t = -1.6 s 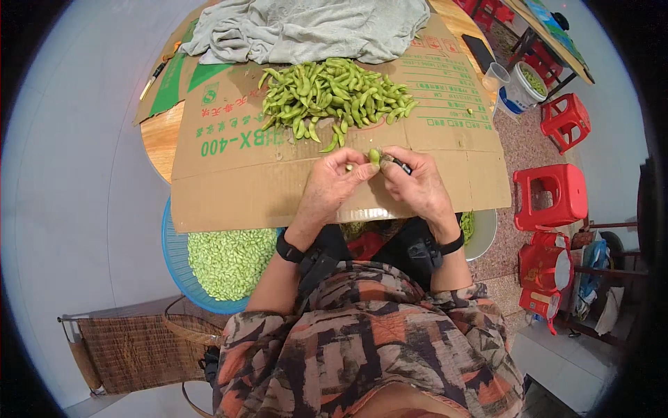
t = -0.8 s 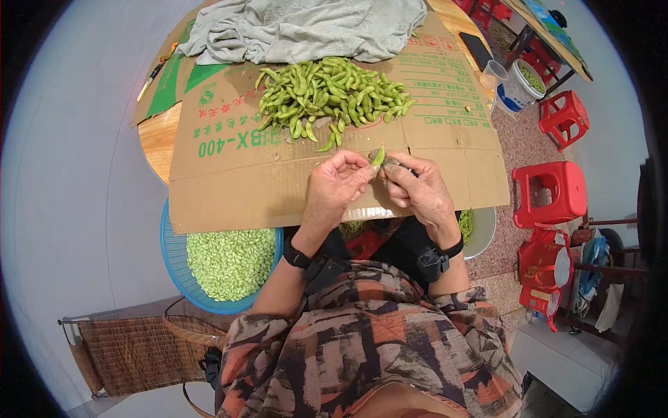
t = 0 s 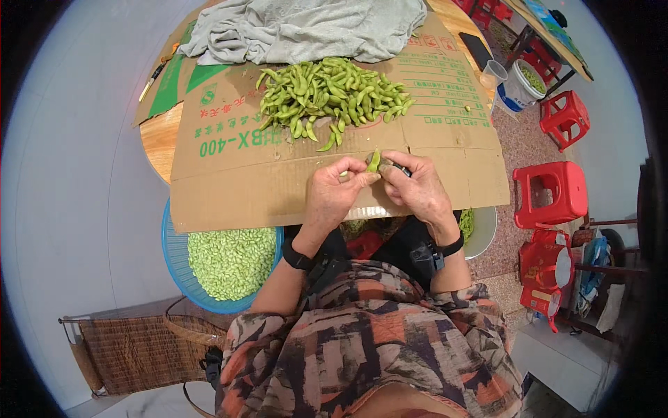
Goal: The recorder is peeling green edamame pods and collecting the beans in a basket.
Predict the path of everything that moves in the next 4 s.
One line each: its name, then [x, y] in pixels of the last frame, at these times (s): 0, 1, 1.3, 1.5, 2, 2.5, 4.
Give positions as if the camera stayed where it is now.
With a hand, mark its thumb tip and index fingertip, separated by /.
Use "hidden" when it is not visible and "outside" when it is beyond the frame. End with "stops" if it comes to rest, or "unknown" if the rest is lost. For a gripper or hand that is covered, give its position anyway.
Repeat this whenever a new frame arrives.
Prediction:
small black-handled peeling knife: [400, 168] [402, 164] [403, 168] [401, 169] [385, 170] [408, 156] [398, 165]
green edamame pod: [374, 162] [374, 162] [377, 158] [372, 161] [365, 155] [378, 152] [361, 156]
handful of shelled pale green beans: [344, 175] [351, 180] [353, 181] [354, 182] [360, 178] [354, 190] [355, 186]
left hand: [370, 170]/[370, 173] [369, 175]/[367, 170] [371, 165]/[368, 159] [367, 163]/[371, 170] [363, 156]/[371, 151] [368, 165]/[373, 170] [362, 158]/[367, 156]
right hand: [386, 168]/[374, 164] [389, 167]/[381, 162] [391, 167]/[386, 157] [388, 166]/[382, 158] [378, 162]/[378, 146] stops

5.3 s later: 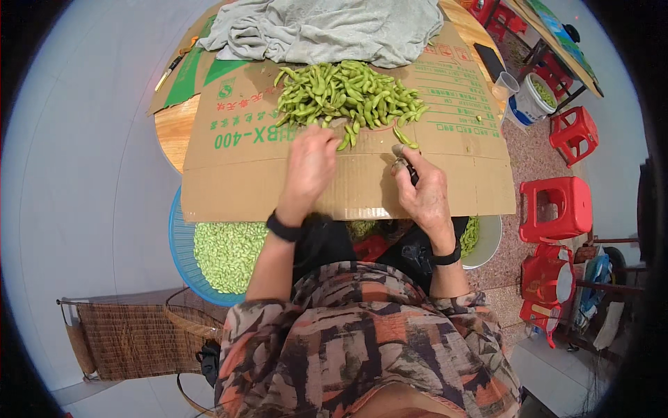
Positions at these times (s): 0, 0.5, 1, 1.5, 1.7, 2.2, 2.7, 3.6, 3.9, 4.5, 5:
small black-handled peeling knife: [409, 170] [400, 170] [401, 178] [401, 178] [399, 176] [390, 165] [437, 168] [407, 174] [407, 175] [405, 177] [393, 175]
green edamame pod: [341, 144] [373, 161] [377, 166] [378, 166] [379, 166] [380, 166] [412, 167] hidden hidden hidden hidden
green edamame pod: [352, 136] [352, 136] [352, 136] [352, 136] [352, 136] [352, 136] [353, 137] [379, 166] [382, 172] [377, 175] [375, 163]
left hand: [335, 144]/[334, 143] [367, 166]/[367, 165] [369, 171]/[369, 174] [375, 165]/[376, 177] [375, 167]/[370, 183] [366, 166]/[377, 168] [351, 147]/[352, 143] [369, 169]/[368, 171] [372, 177]/[377, 176] [374, 170]/[378, 183] [372, 166]/[379, 166]
right hand: [405, 167]/[403, 151] [389, 168]/[380, 158] [389, 176]/[379, 167] [388, 176]/[377, 174] [389, 175]/[379, 175] [396, 162]/[391, 165] [425, 169]/[415, 164] [391, 172]/[380, 168] [396, 170]/[384, 171] [393, 177]/[385, 171] [391, 170]/[389, 154]

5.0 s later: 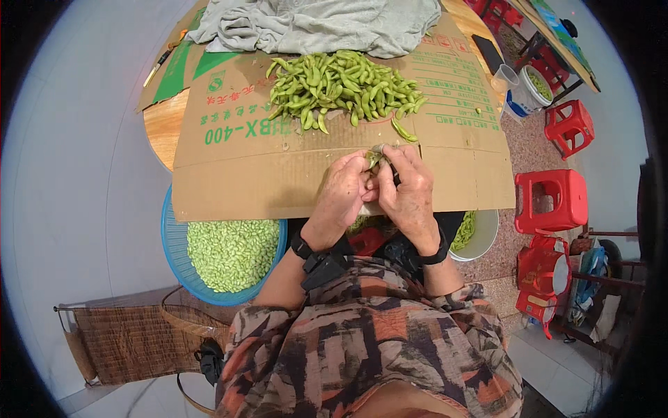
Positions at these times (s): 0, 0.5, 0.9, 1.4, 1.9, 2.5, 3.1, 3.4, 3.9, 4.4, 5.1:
small black-handled peeling knife: [391, 169] [438, 152] [408, 169] [410, 199] [422, 170] [429, 168] [410, 183] [411, 176] [414, 165] stops
green edamame pod: [402, 131] [402, 131] [411, 211] hidden hidden hidden hidden hidden hidden hidden hidden
green edamame pod: [373, 158] [410, 140] hidden hidden hidden hidden hidden hidden hidden hidden hidden
green edamame pod: hidden hidden hidden hidden hidden hidden [382, 172] [386, 174] [388, 151] stops
left hand: [369, 160]/[376, 160] [375, 164]/[389, 156] [271, 242]/[272, 246] [315, 88]/[304, 67] [365, 149]/[370, 126] [370, 169]/[366, 163] [377, 177]/[379, 180] [381, 179]/[385, 182] [384, 161]/[382, 157] [380, 156]/[380, 150] [395, 160]/[392, 162]
right hand: [389, 164]/[387, 148] [420, 145]/[412, 134] [402, 171]/[390, 166] [395, 201]/[380, 187] [408, 166]/[395, 163] [416, 160]/[407, 152] [396, 181]/[388, 165] [401, 171]/[389, 166] [398, 160]/[386, 161] [401, 159]/[395, 169] [401, 168]/[395, 176]

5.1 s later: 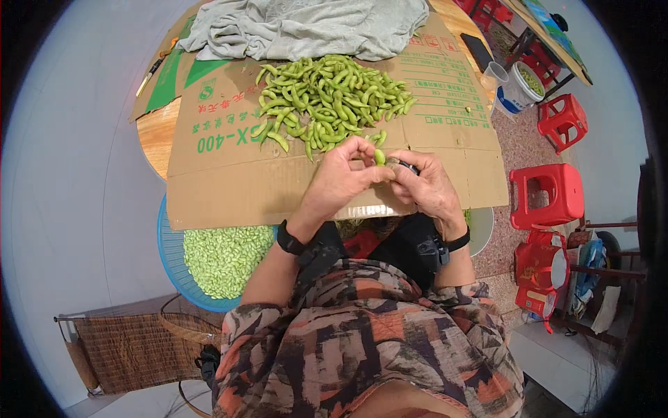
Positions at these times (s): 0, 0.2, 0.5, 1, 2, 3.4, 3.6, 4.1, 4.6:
small black-handled peeling knife: [408, 167] [407, 167] [399, 160] [404, 159] [411, 158] [398, 152] [384, 149] [433, 162] [419, 183]
green edamame pod: [379, 158] [377, 153] [374, 145] [378, 145] [383, 149] [377, 141] [375, 141] [404, 154] hidden
left hand: [383, 162]/[381, 164] [378, 160]/[374, 164] [371, 154]/[377, 152] [368, 151]/[376, 147] [374, 157]/[373, 154] [379, 148]/[388, 145] [380, 150]/[388, 149] [372, 156]/[382, 154] [368, 171]/[370, 160]
right hand: [390, 170]/[384, 178] [390, 166]/[382, 171] [388, 157]/[382, 146] [393, 156]/[389, 145] [392, 152]/[387, 136] [391, 151]/[397, 120] [389, 155]/[389, 125] [413, 165]/[414, 138] [408, 181]/[398, 167]

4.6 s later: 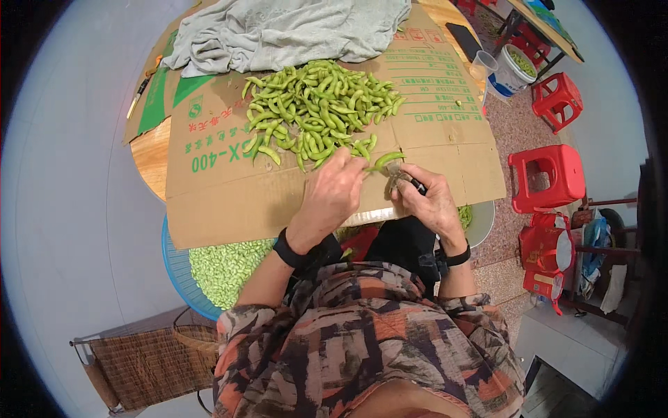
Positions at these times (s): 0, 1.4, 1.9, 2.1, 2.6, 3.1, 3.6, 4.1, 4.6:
small black-handled peeling knife: [414, 184] [397, 187] [399, 185] [394, 188] [386, 177] [379, 167] [394, 162] [413, 151] [425, 198]
green edamame pod: [367, 170] [367, 190] [371, 178] [365, 185] [360, 149] [361, 148] [367, 150] [389, 147] hidden
handful of shelled pale green beans: hidden [337, 176] [348, 183] [344, 182] [348, 180] [353, 179] [357, 177] [363, 174] [356, 176]
left hand: [362, 176]/[363, 166] [366, 173]/[362, 171] [377, 180]/[371, 177] [366, 176]/[363, 178] [357, 153]/[374, 150] [356, 150]/[366, 153] [365, 157]/[374, 159] [364, 152]/[376, 146] [381, 163]/[375, 158]
right hand: [402, 184]/[392, 170] [383, 184]/[377, 192] [383, 189]/[375, 197] [379, 187]/[372, 185] [366, 172]/[367, 149] [373, 161]/[371, 144] [380, 156]/[376, 154] [404, 151]/[397, 139] [414, 203]/[399, 199]

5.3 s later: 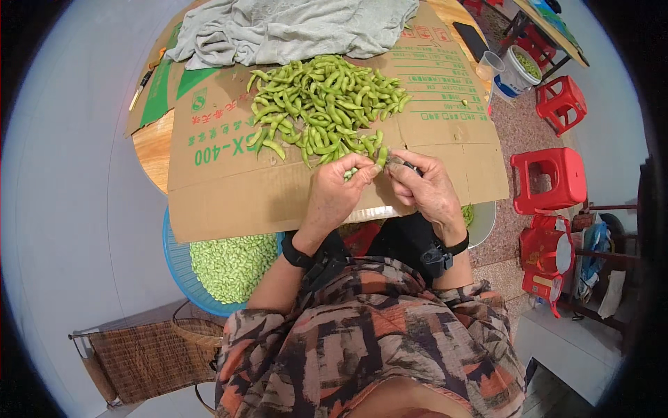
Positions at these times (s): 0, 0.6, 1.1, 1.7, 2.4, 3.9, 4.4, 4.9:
small black-handled peeling knife: [407, 165] [401, 171] [386, 170] [367, 168] [380, 155] [374, 158] [369, 153] [372, 159]
green edamame pod: [382, 157] [372, 159] [358, 159] [342, 155] [349, 153] [340, 157] stops
handful of shelled pale green beans: [350, 173] [348, 169] hidden hidden [328, 193] hidden [331, 186] [325, 200]
left hand: [375, 169]/[375, 169] [371, 165]/[371, 167] [348, 154]/[354, 158] [341, 158]/[339, 170] [340, 161]/[344, 165] [341, 160]/[346, 166] [337, 161]/[342, 157] [339, 171]/[338, 178]
right hand: [393, 166]/[381, 160] [386, 169]/[375, 167] [371, 154]/[363, 157] [356, 159]/[356, 145] [365, 155]/[359, 149] [352, 158]/[346, 140] [354, 147]/[352, 129] [353, 161]/[343, 144]

